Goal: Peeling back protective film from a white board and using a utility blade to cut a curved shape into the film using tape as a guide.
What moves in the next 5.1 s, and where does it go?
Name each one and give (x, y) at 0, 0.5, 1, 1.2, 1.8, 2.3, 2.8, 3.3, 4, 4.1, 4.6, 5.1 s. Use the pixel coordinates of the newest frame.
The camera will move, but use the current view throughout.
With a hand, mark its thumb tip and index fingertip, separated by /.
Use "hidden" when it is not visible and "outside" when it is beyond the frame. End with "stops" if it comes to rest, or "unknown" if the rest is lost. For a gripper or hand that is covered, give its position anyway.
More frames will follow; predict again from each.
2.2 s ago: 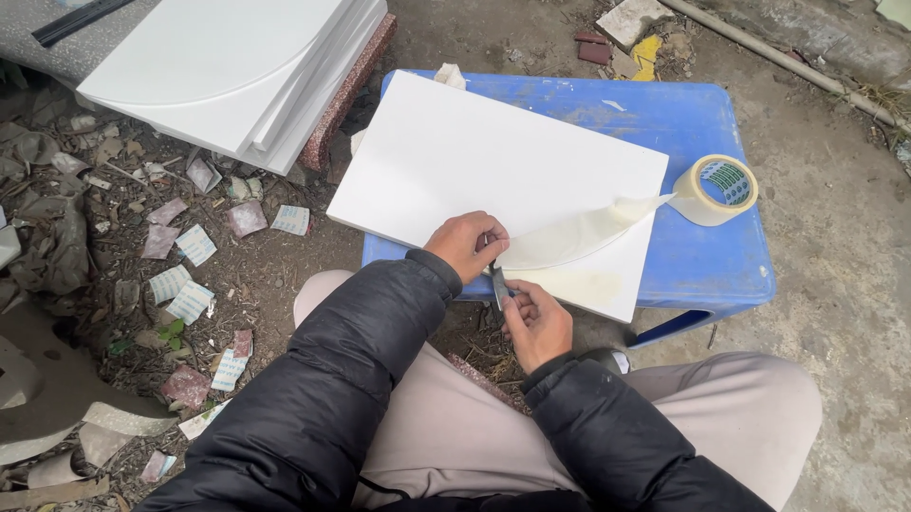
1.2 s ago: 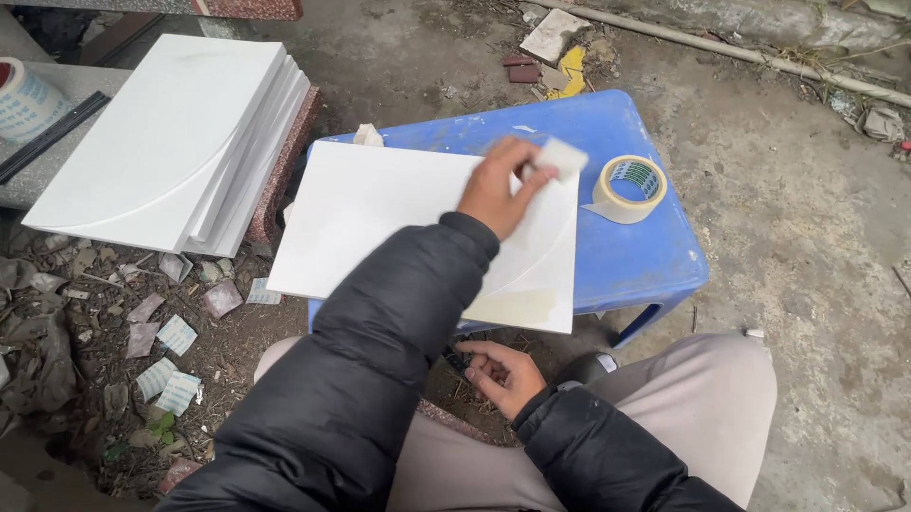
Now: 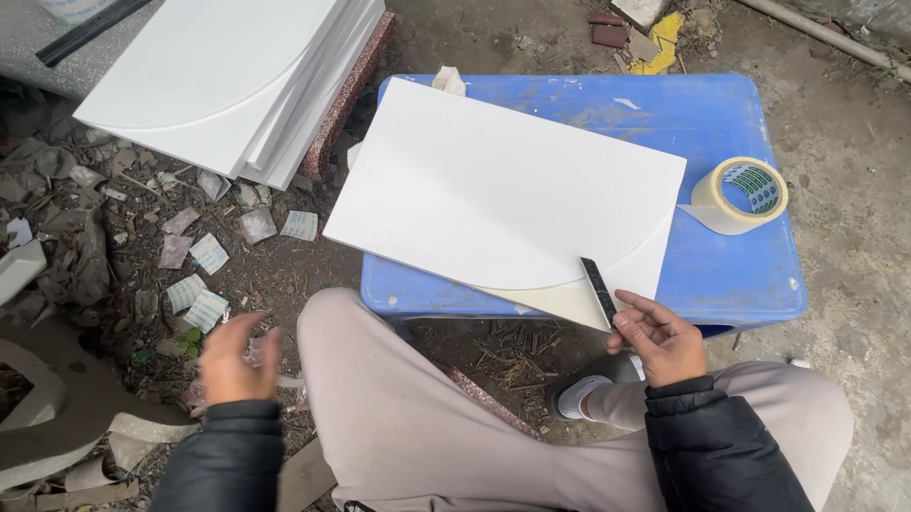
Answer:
dark utility blade: (599, 292) (612, 295) (578, 296) (572, 298) (589, 304) (579, 302) (578, 303) (577, 305) (574, 303) stops
left hand: (275, 330)/(266, 314) (539, 286)/(535, 284) (524, 309)/(525, 274) (456, 258)/(420, 214) (356, 238)/(331, 239) (496, 293)/(496, 275) stops
right hand: (618, 322)/(619, 295) (627, 319)/(630, 298) (583, 325)/(588, 307) (580, 324)/(584, 308) (595, 333)/(604, 320) (587, 333)/(595, 320) (585, 331)/(594, 318) (586, 334)/(594, 320) (582, 332)/(589, 317) stops

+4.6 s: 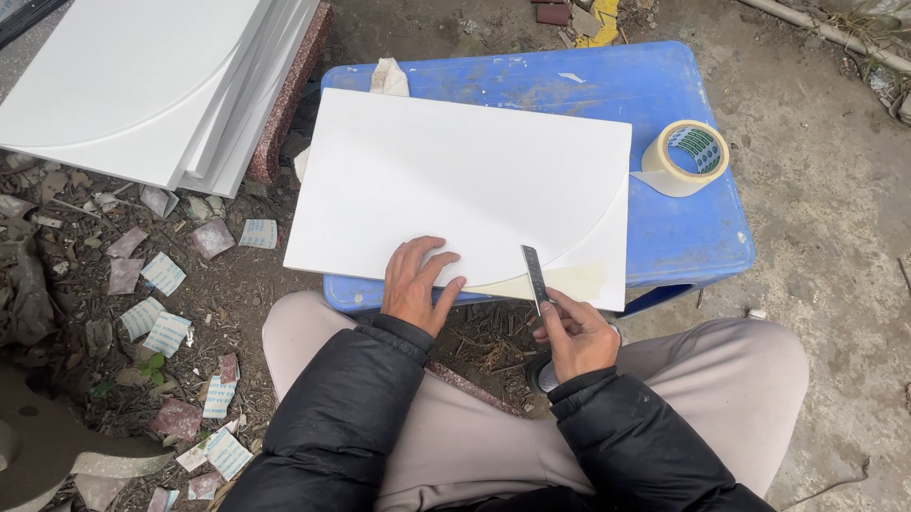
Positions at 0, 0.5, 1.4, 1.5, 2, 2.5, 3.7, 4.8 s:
dark utility blade: (535, 277) (532, 279) (528, 281) (528, 283) (523, 282) (522, 293) (567, 272) (622, 253)
left hand: (461, 278)/(455, 262) (461, 279)/(456, 261) (461, 278)/(455, 261) (460, 278)/(455, 260) (461, 278)/(455, 261) (463, 280)/(458, 259) (514, 277)/(511, 276) (542, 321)/(527, 264)
right hand: (546, 305)/(551, 290) (542, 306)/(547, 290) (539, 307)/(545, 291) (541, 310)/(546, 294) (534, 308)/(540, 292) (542, 318)/(544, 300) (581, 299)/(591, 282) (641, 285)/(653, 268)

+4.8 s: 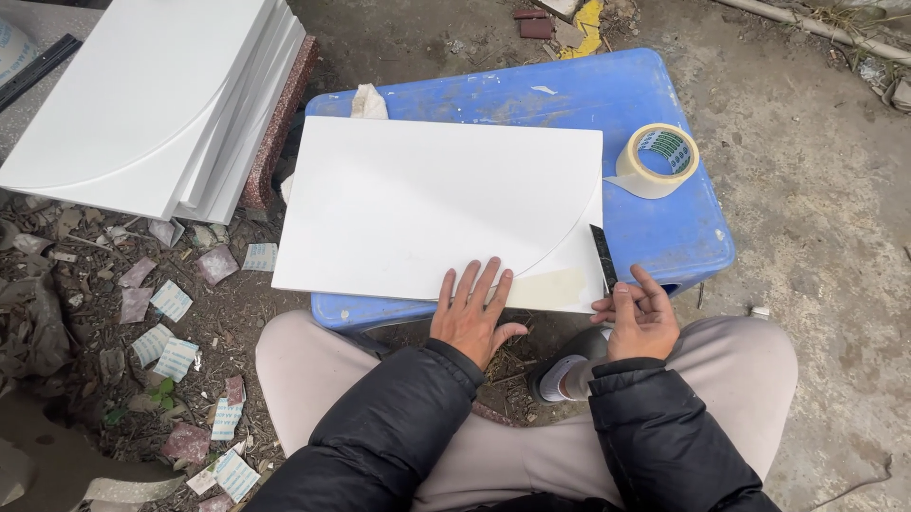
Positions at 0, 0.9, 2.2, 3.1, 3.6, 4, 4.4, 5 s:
white board with curved groove: (443, 210) (443, 210) (401, 225) (391, 232) stops
dark utility blade: (604, 257) (608, 253) (580, 304) (558, 257) (549, 251) stops
left hand: (529, 329)/(511, 273) (581, 266)/(565, 226) (539, 272)/(547, 231) (553, 290)/(549, 275) (528, 284)/(526, 271) stops
right hand: (624, 288)/(635, 270) (626, 281)/(636, 265) (586, 340)/(607, 324) (587, 277)/(584, 262) (580, 264)/(577, 253) stops

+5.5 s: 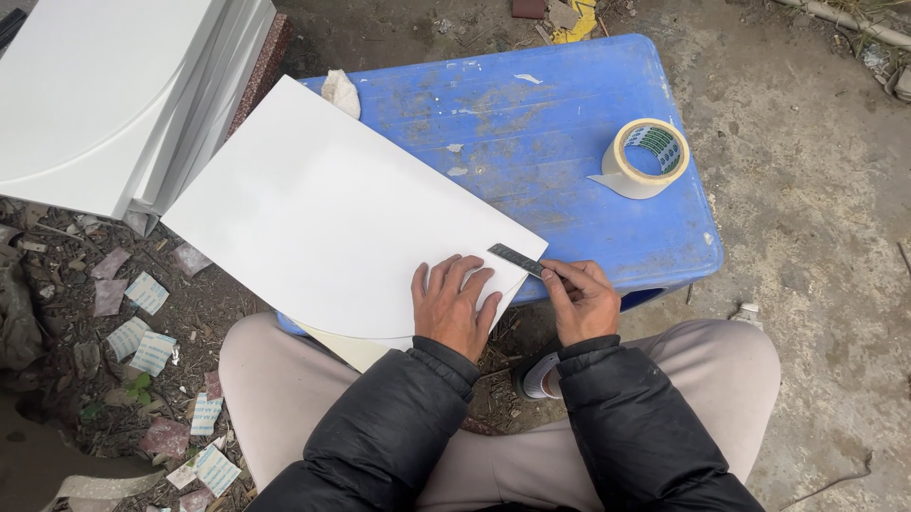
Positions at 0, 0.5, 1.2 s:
dark utility blade: (518, 260) (538, 250) (535, 249)
left hand: (498, 292)/(491, 275) (523, 282)/(523, 276) (516, 280)/(518, 279)
right hand: (551, 268)/(549, 258) (570, 267)/(568, 257) (567, 264)/(564, 254)

